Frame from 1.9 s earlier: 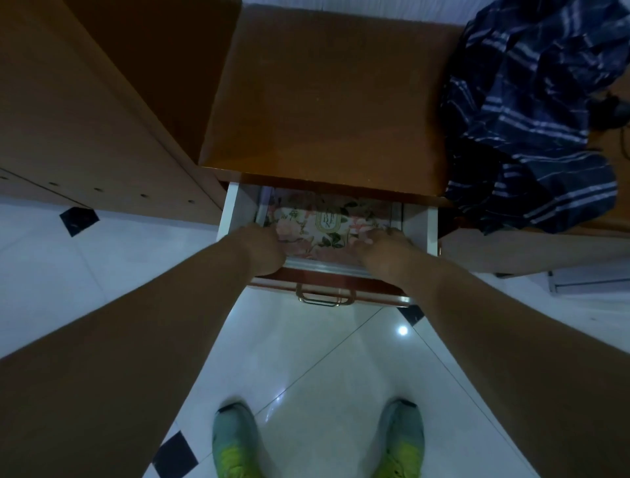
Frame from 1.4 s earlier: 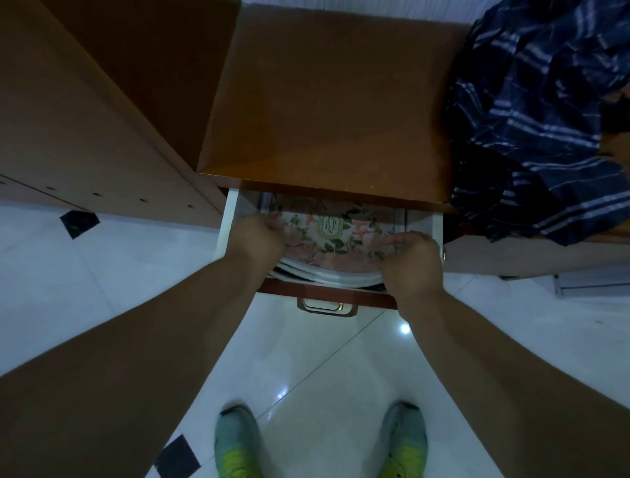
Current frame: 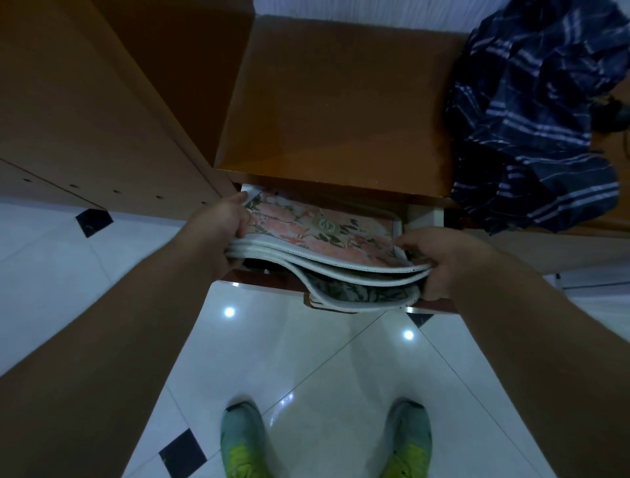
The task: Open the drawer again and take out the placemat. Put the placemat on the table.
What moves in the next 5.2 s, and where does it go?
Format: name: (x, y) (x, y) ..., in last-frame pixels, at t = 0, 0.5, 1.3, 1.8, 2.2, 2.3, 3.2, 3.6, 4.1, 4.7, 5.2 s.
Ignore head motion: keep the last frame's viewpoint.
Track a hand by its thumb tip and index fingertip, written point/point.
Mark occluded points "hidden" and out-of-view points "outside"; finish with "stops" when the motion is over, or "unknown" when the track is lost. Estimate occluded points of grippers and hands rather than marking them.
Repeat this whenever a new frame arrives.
pink floral placemat: (330, 230) (326, 247) (318, 261) (314, 251) (318, 177) (322, 167) (327, 206) (330, 214) hidden hidden hidden
blue wildflower placemat stack: (345, 294) (324, 315) (322, 370) (324, 405) (331, 357) (326, 317) hidden hidden hidden hidden hidden
left hand: (242, 238)/(252, 195) (264, 250)/(278, 219) (240, 269)/(258, 242) (195, 249)/(219, 217) unknown
right hand: (387, 247)/(381, 255) (380, 267)/(376, 260) (374, 263)/(378, 242) (396, 223)/(391, 192) (422, 169)/(419, 128) (408, 183)/(410, 136) (394, 230)/(395, 216) (400, 223)/(405, 178) unknown

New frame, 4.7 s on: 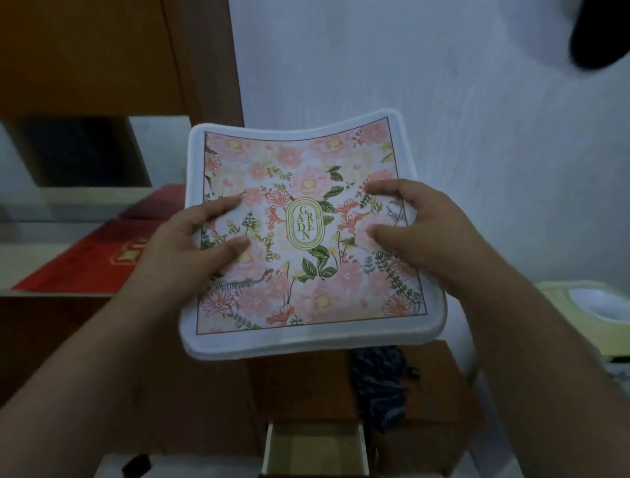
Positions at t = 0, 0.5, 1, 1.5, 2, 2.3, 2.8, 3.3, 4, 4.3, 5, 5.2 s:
pink floral placemat: (305, 224) (298, 173) (216, 230) hidden hidden hidden hidden hidden hidden hidden hidden hidden
left hand: (245, 238)/(239, 196) (227, 195)/(212, 138) (123, 278)/(72, 216) unknown
right hand: (370, 229)/(368, 184) (369, 183)/(367, 123) (293, 214)/(274, 158) outside unknown

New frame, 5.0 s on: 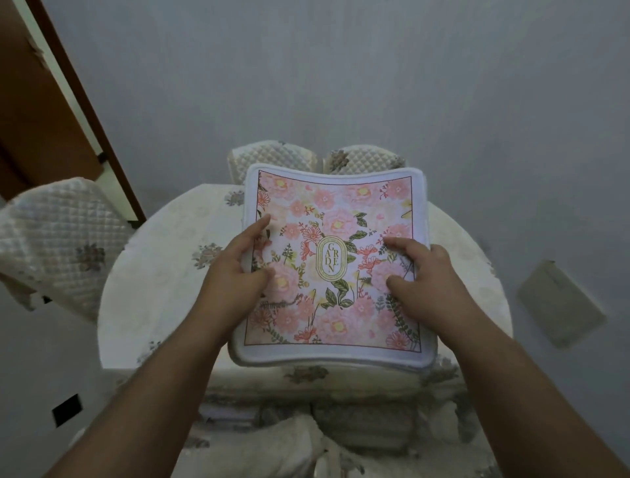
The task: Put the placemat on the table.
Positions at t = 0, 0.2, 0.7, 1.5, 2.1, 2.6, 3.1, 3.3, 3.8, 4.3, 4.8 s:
pink floral placemat: (332, 258) (319, 238) (323, 226) (325, 247) (324, 245) (325, 242) (325, 242) (325, 246) (323, 260) (311, 227) (283, 259)
left hand: (267, 268)/(270, 216) (267, 244)/(270, 206) (281, 238)/(285, 201) (304, 282)/(293, 256) (299, 284)/(287, 263) (294, 277)/(287, 260) (289, 267)/(286, 264) (290, 264)/(288, 257) (293, 272)/(296, 257) (263, 240)/(273, 214) (212, 288)/(222, 247)
right hand: (392, 275)/(387, 237) (376, 261)/(367, 226) (374, 240)/(361, 222) (346, 281)/(357, 266) (347, 286)/(358, 264) (356, 284)/(366, 264) (357, 270)/(366, 263) (366, 274)/(364, 270) (358, 276)/(356, 262) (361, 259)/(364, 233) (356, 289)/(355, 251)

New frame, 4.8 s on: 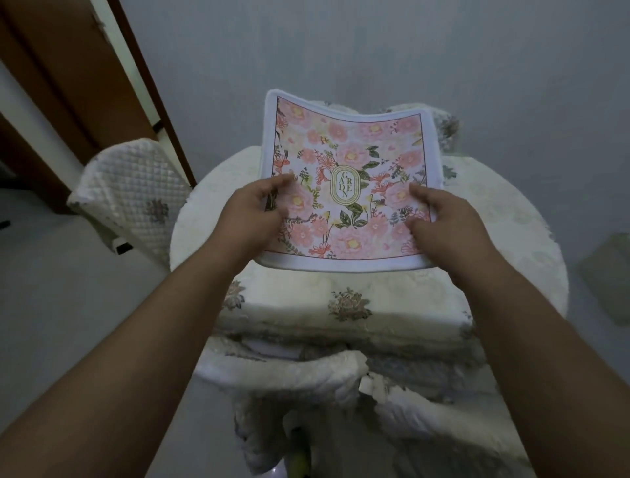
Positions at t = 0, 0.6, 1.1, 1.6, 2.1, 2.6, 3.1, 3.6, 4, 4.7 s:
pink floral placemat: (345, 184) (267, 194) (169, 197) (205, 203) (252, 215) (263, 247) (278, 252) stops
left hand: (282, 208)/(291, 172) (182, 227)/(188, 185) (87, 220)/(95, 184) (142, 218)/(150, 189) (201, 233)/(215, 207) (218, 253)/(228, 238) (235, 264)/(238, 255) (230, 268)/(236, 255) (270, 272)/(272, 257) (243, 274)/(240, 257)
right hand: (412, 215)/(413, 180) (344, 235)/(356, 180) (218, 236)/(231, 192) (252, 237)/(262, 206) (298, 245)/(296, 218) (306, 264)/(306, 255) (320, 283)/(322, 271) (313, 285)/(320, 271) (272, 274)/(284, 261) (296, 282)/(313, 267)

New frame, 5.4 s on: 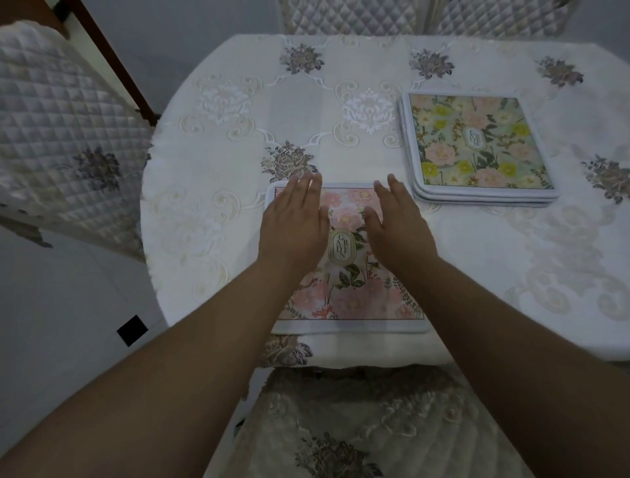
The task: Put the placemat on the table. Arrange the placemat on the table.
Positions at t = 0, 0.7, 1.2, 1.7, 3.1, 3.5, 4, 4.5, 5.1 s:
green and yellow floral placemat: (475, 139) (475, 139) (475, 139) (475, 139) (417, 217) (448, 233) outside hidden hidden
left hand: (321, 205)/(313, 173) (334, 209)/(324, 181) (315, 204)/(289, 176) (366, 190)/(358, 163) (385, 248)/(407, 225) (433, 261)/(454, 240) unknown
right hand: (370, 207)/(380, 180) (349, 209)/(362, 185) (374, 205)/(394, 181) (407, 181)/(418, 163) (493, 251)/(499, 237) (604, 319)/(579, 278) unknown

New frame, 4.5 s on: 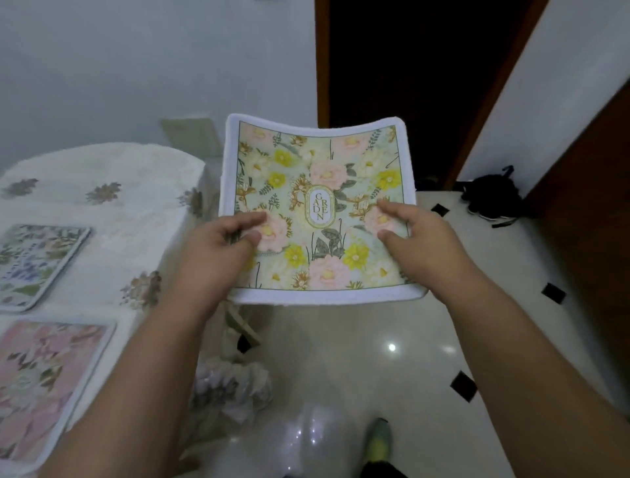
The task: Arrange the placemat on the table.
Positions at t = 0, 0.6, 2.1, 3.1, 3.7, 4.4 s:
green and yellow floral placemat: (320, 206) (372, 157) (137, 147) (139, 212) (131, 219) (137, 216)
left hand: (259, 230)/(266, 212) (332, 166)/(338, 151) (138, 151)/(125, 141) (135, 227)/(123, 221) (128, 238)/(118, 232) (136, 234)/(125, 238)
right hand: (383, 230)/(379, 198) (432, 164)/(429, 139) (166, 111)/(147, 107) (155, 180)/(144, 182) (151, 190)/(138, 190) (162, 189)/(150, 186)

